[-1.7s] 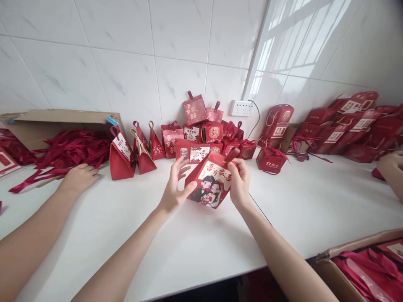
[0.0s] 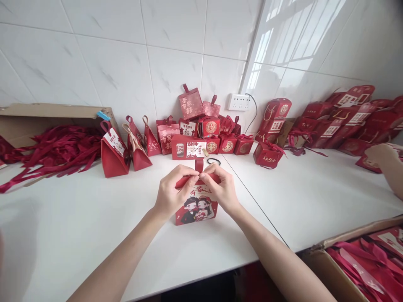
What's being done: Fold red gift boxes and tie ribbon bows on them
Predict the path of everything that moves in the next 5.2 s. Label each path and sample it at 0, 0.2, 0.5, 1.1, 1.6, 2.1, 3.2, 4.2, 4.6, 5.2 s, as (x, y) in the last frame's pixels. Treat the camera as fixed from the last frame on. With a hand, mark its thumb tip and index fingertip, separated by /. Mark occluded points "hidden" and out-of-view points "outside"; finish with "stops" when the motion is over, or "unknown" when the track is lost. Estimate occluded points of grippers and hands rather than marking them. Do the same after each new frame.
red gift box with cartoon wedding couple: (196, 201) (197, 201) (197, 202) (197, 202) (197, 202) (197, 202) (217, 175) (195, 171) (200, 176) (190, 168)
left hand: (196, 176)/(197, 177) (196, 175)/(199, 175) (195, 175)/(202, 175) (194, 179)/(201, 171) (193, 177)/(199, 171) (194, 178)/(188, 159) (201, 190)/(197, 163) unknown
right hand: (201, 173)/(205, 181) (202, 174)/(204, 180) (202, 175)/(206, 179) (203, 178)/(206, 180) (202, 177)/(204, 179) (203, 176)/(207, 178) (228, 157)/(219, 153) (208, 164)/(206, 161) (216, 165)/(212, 166) (219, 161)/(223, 169)

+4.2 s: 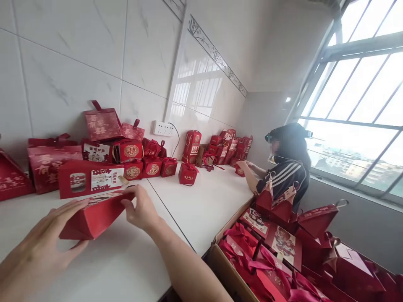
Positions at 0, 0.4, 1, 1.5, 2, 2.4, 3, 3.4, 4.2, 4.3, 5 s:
red gift box with cartoon wedding couple: (98, 214) (103, 219) (86, 213) (89, 210) (92, 215) (97, 211) (111, 205) (111, 207) (91, 203) (91, 200) (97, 216)
right hand: (121, 200)/(117, 197) (130, 199)/(124, 201) (132, 194)/(137, 202) (136, 189)/(140, 193) (129, 196)/(136, 203) (111, 211)/(123, 194) (128, 191)/(131, 187) (130, 193)/(134, 186) (157, 183)/(171, 169) (170, 177)/(176, 172) (119, 204)/(110, 210)

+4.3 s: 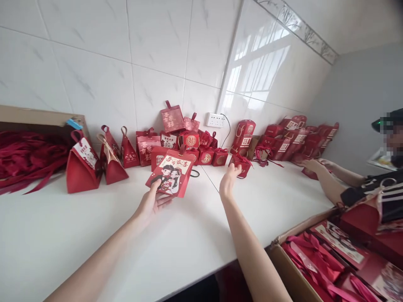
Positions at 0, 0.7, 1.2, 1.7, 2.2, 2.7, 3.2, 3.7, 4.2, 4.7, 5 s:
red gift box with cartoon wedding couple: (171, 174) (175, 186) (179, 186) (180, 189) (181, 189) (194, 187) (188, 192) (191, 186) (179, 190) (175, 185) (209, 203)
left hand: (162, 181)/(167, 185) (175, 189)/(164, 179) (162, 183)/(165, 180) (166, 186)/(167, 181) (166, 183)/(166, 183) (182, 212)/(177, 182) (184, 212)/(183, 189) (184, 210)/(178, 184) (173, 189)/(166, 179) (170, 185)/(165, 183) (191, 217)/(190, 201)
right hand: (227, 165)/(231, 160) (186, 180)/(181, 183) (186, 181)/(180, 186) unknown

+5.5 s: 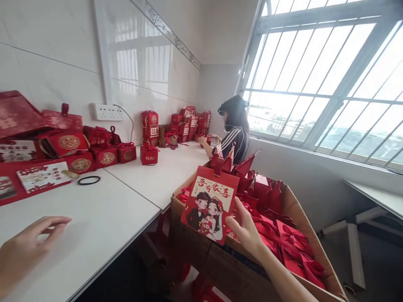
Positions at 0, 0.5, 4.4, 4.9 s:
red gift box with cartoon wedding couple: (210, 204) (239, 214) (285, 192) (283, 192)
right hand: (223, 213)/(220, 197) (264, 218)/(246, 198) (279, 195)/(284, 187) (276, 194)/(280, 188)

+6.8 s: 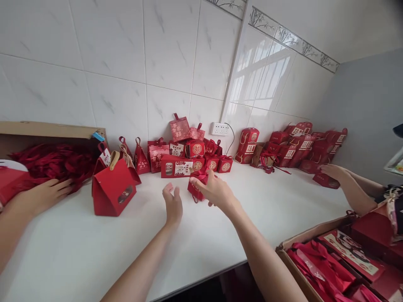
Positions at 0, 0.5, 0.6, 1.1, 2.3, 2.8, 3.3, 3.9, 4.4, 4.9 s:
small red gift box with ribbon bow: (198, 186) (198, 188) (196, 185) (197, 186) (187, 187) stops
left hand: (177, 186)/(173, 183) (188, 184)/(184, 181) (187, 182)/(184, 183) (188, 187)/(185, 194) unknown
right hand: (193, 174)/(207, 172) (206, 176)/(204, 175) (204, 180)/(204, 175) (210, 179)/(209, 185) (200, 190)/(202, 199) (189, 217)/(190, 226) (176, 206)/(183, 217) (174, 211)/(177, 223) (206, 184)/(210, 197) (203, 190)/(209, 197)

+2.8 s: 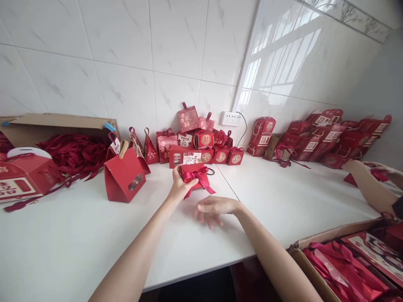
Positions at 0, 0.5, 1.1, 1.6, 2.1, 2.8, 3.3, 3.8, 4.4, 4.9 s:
small red gift box with ribbon bow: (195, 178) (195, 178) (197, 180) (197, 179) (197, 180) (200, 180) (201, 180) stops
right hand: (196, 209)/(197, 218) (183, 197)/(190, 209) (180, 202)/(184, 214) (215, 176)/(218, 190) (211, 183)/(217, 190) (214, 175)/(218, 179) (209, 176)/(215, 182) (210, 175)/(215, 181) (213, 176)/(217, 183) (212, 182)/(213, 168)

